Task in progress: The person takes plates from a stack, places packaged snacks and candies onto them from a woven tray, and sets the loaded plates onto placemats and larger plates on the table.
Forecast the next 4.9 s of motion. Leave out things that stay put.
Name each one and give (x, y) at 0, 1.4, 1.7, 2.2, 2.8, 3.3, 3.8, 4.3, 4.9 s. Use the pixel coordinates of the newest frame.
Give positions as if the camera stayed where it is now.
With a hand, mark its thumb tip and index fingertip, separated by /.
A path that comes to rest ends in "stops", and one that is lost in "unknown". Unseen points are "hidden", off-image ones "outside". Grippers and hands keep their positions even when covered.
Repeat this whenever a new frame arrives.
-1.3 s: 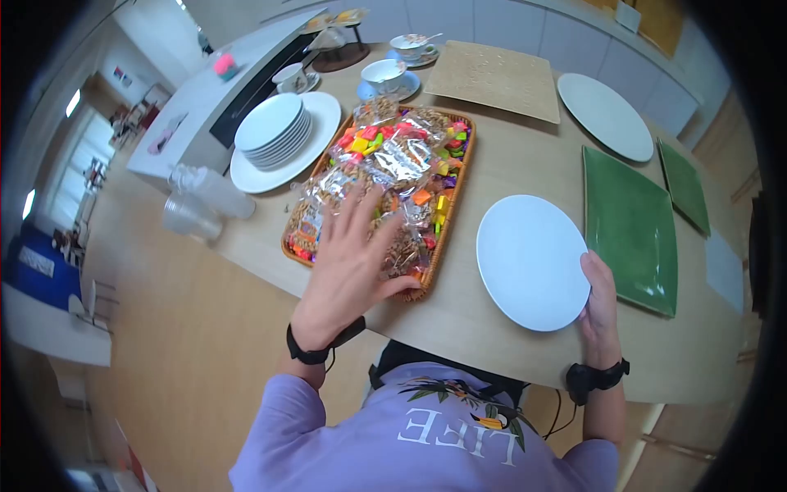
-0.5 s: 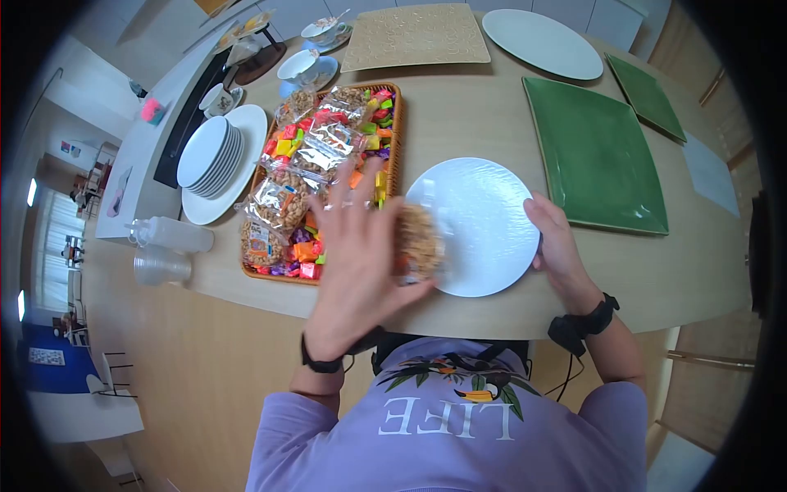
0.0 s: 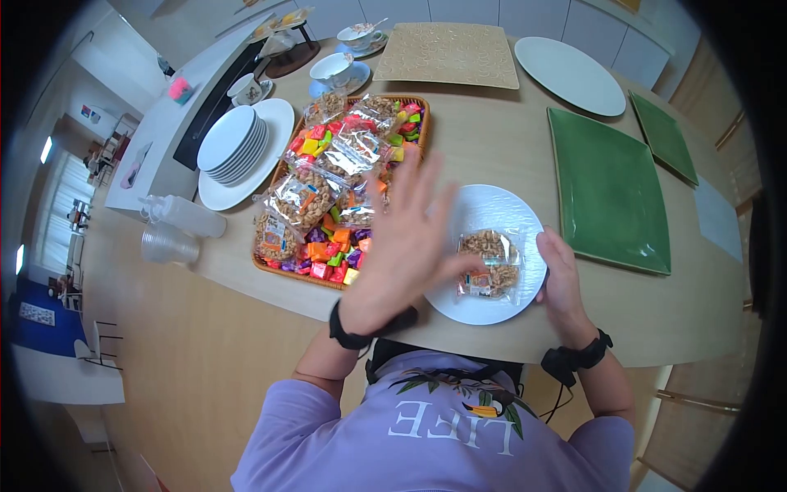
small round white plate: (484, 255) (494, 251) (503, 237) (505, 243) (529, 250) (625, 183) (620, 183) stops
clear packet with round nut snack: (488, 263) (502, 273) (503, 258) (510, 263) hidden hidden hidden hidden hidden
clear packet with round nut snack: (353, 153) (514, 247) (515, 231) (522, 238) (550, 251) (630, 185) (625, 182) stops
left hand: (476, 262)/(449, 185) (493, 280)/(543, 208) (443, 204)/(429, 158) (453, 243)/(447, 203) (456, 257)/(448, 212) (466, 277)/(471, 228) (467, 280)/(477, 235) (441, 299)/(449, 240) (231, 161)/(228, 156)
right hand: (542, 232)/(523, 237) (546, 232)/(526, 236) (564, 223)/(543, 230) (571, 242)/(562, 255) (587, 265)/(575, 268) (650, 221)/(650, 230) (644, 217)/(645, 222) (666, 221)/(657, 237) (587, 217)/(578, 210)

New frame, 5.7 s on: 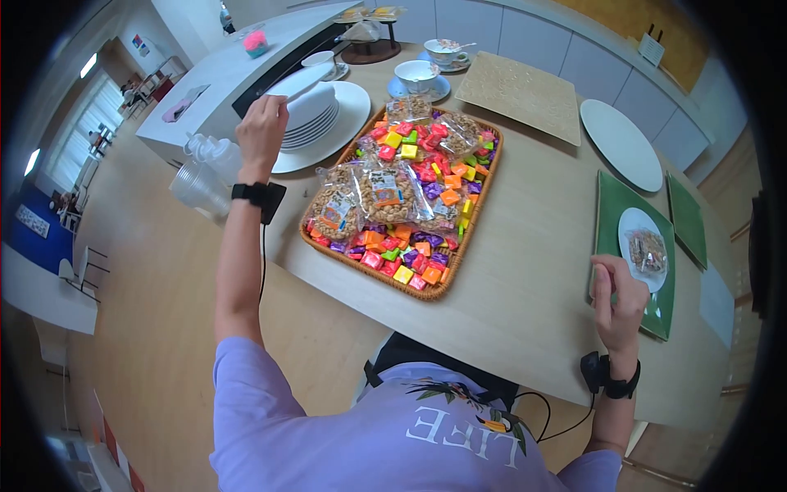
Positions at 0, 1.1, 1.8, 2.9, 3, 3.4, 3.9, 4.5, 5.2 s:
small round white plate: (299, 82) (548, 252) (540, 257) (506, 279) (506, 279) (531, 262) (531, 263) stops
handful of red, yellow, orange and green candies: hidden hidden (420, 140) (518, 289) (522, 290) (530, 264) (529, 265) stops
left hand: (283, 105)/(285, 102) (437, 156)/(409, 110) (416, 155)/(425, 130) (508, 292)/(523, 279) (514, 291)/(525, 275) (425, 276)/(405, 237) (422, 278)/(414, 231) (416, 273)/(414, 233) (427, 279)/(422, 227)
right hand: (601, 266)/(597, 262) (600, 264)/(582, 259) (592, 267)/(576, 269) (564, 277)/(544, 272) (564, 277)/(544, 272) (586, 269)/(568, 265) (584, 270)/(566, 267) (583, 272)/(565, 266) (578, 272)/(562, 269)

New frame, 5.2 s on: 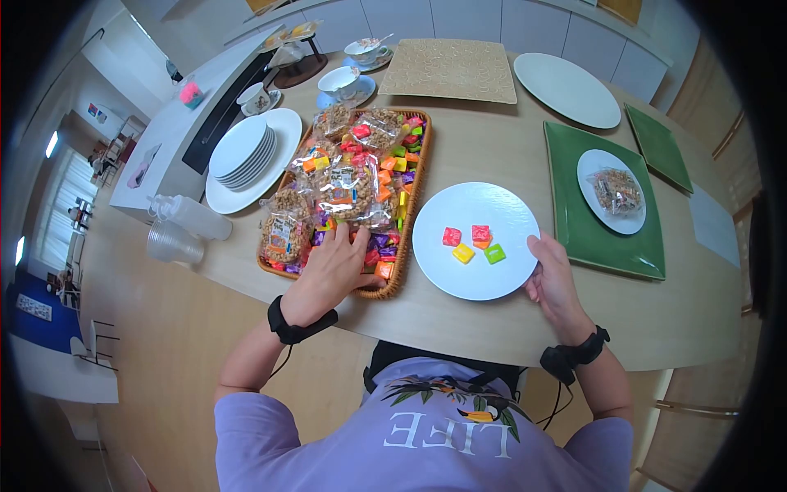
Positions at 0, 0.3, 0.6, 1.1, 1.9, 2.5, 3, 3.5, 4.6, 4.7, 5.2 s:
small round white plate: (476, 241) (477, 240) (478, 240) (475, 242) (474, 242) (474, 243) (477, 243) (476, 241) (474, 244) (475, 243) (500, 157)
handful of red, yellow, orange and green candies: (473, 244) (473, 244) (474, 243) (472, 246) (472, 246) (471, 245) (484, 253) (474, 250) (483, 260) (482, 261) (485, 164)
handful of colorful wrapped candies: hidden hidden hidden hidden (359, 245) (348, 243) (486, 239) (491, 232) (498, 238) (500, 239) (512, 150)
left hand: (378, 279)/(361, 231) (374, 270)/(361, 230) (370, 272)/(359, 236) (367, 260)/(357, 236) (359, 262)/(360, 241) (355, 251)/(358, 233) (471, 250)/(479, 233) (506, 233)/(502, 223) (470, 268)/(488, 243) (468, 261)/(478, 237) (336, 288)/(334, 270)
right hand: (533, 234)/(516, 235) (533, 234)/(515, 234) (533, 235)/(516, 234) (531, 235)/(514, 238) (529, 235)/(513, 236) (529, 235)/(513, 238) (529, 235)/(512, 240) (534, 234)/(514, 237) (529, 233)/(511, 235) (529, 234)/(512, 235) (558, 148)/(547, 153)

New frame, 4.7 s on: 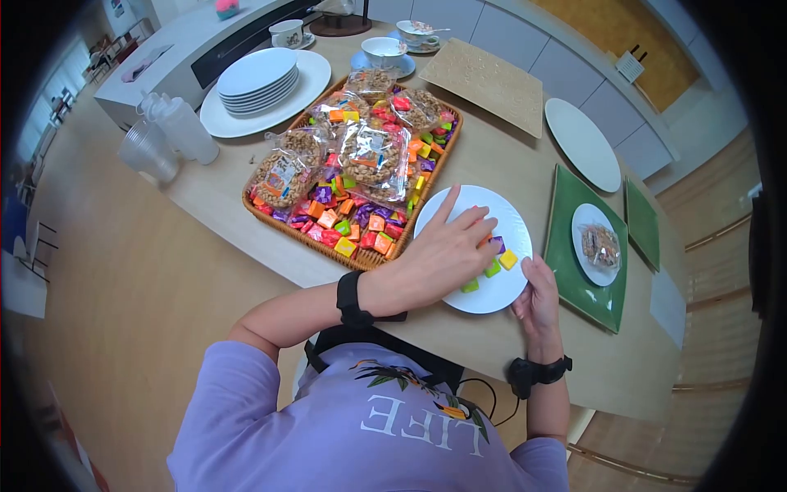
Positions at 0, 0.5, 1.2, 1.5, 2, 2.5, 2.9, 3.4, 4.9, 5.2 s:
small round white plate: (473, 248) (526, 178) (503, 76) (491, 78) stops
small round white plate: (256, 71) (256, 71) (256, 71) (256, 71) (256, 71) (256, 71) (256, 72) (261, 65) (500, 212) (469, 228)
clear packet with round nut snack: (373, 156) (373, 156) (373, 156) (373, 156) (373, 156) (373, 156) (373, 156) (373, 156) (381, 155) (430, 178)
handful of red, yellow, orange and green candies: (476, 267) (512, 178) (494, 75) (482, 77) stops
handful of colorful wrapped candies: (498, 252) (539, 177) (508, 76) (496, 77) stops
left hand: (473, 263)/(489, 244) (342, 251)/(350, 232) (315, 263)/(311, 245) (317, 265)/(317, 248) (315, 263)/(314, 245) (256, 92)/(255, 78) (253, 94)/(253, 92) (247, 74)/(247, 76) (366, 179)/(389, 118) (418, 221)/(457, 145)
right hand: (531, 256)/(512, 253) (579, 194)/(567, 194) (521, 99)/(520, 96) (513, 96)/(513, 95) (515, 97)/(512, 99) (534, 65)/(534, 54) (561, 218)/(561, 176) (575, 237)/(577, 201) (563, 206)/(549, 217) (528, 217)/(515, 227)

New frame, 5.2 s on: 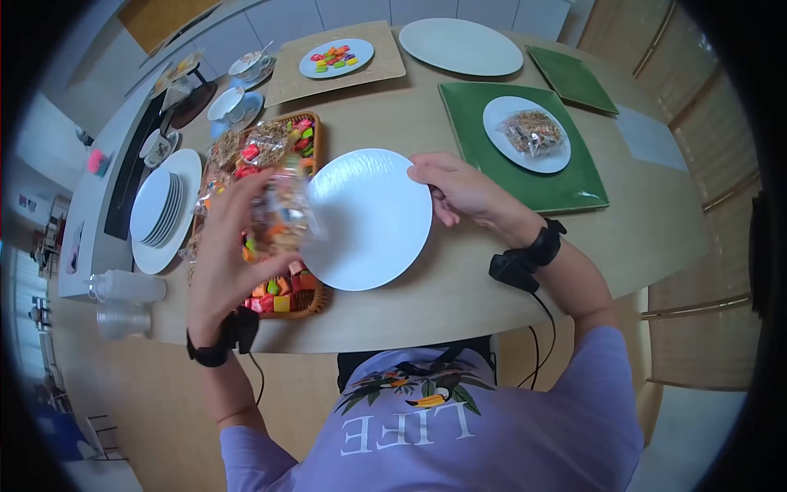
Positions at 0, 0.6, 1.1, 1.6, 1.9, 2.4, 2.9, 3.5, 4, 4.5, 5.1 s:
small round white plate: (365, 219) (362, 209) (380, 165) (382, 164) (379, 166) (368, 172) (389, 148) (378, 162) (375, 170) (365, 187) (363, 213)
clear packet with round nut snack: (282, 214) (377, 206) (394, 159) (394, 159) (392, 161) (372, 172) (399, 147) (391, 158) (389, 167) (378, 187) (370, 217)
large handful of colorful wrapped candies: hidden hidden hidden hidden hidden hidden hidden (293, 278) (266, 273) (255, 237) (365, 171)
left hand: (295, 259)/(270, 176) (269, 232)/(243, 210) (303, 301)/(263, 267) (294, 300)/(268, 256) (300, 296)/(290, 250) (304, 297)/(305, 251) (302, 295)/(301, 262) (299, 293)/(294, 272) (273, 285)/(270, 256) (259, 249)/(253, 216) (371, 168)/(377, 145)
right hand: (409, 169)/(406, 187) (416, 155)/(407, 168) (439, 119)/(427, 136) (442, 118)/(436, 136) (438, 119)/(432, 137) (431, 140)/(426, 155) (450, 134)/(447, 145) (435, 145)/(431, 156) (434, 152)/(430, 163) (425, 165)/(419, 176) (420, 183)/(409, 189)

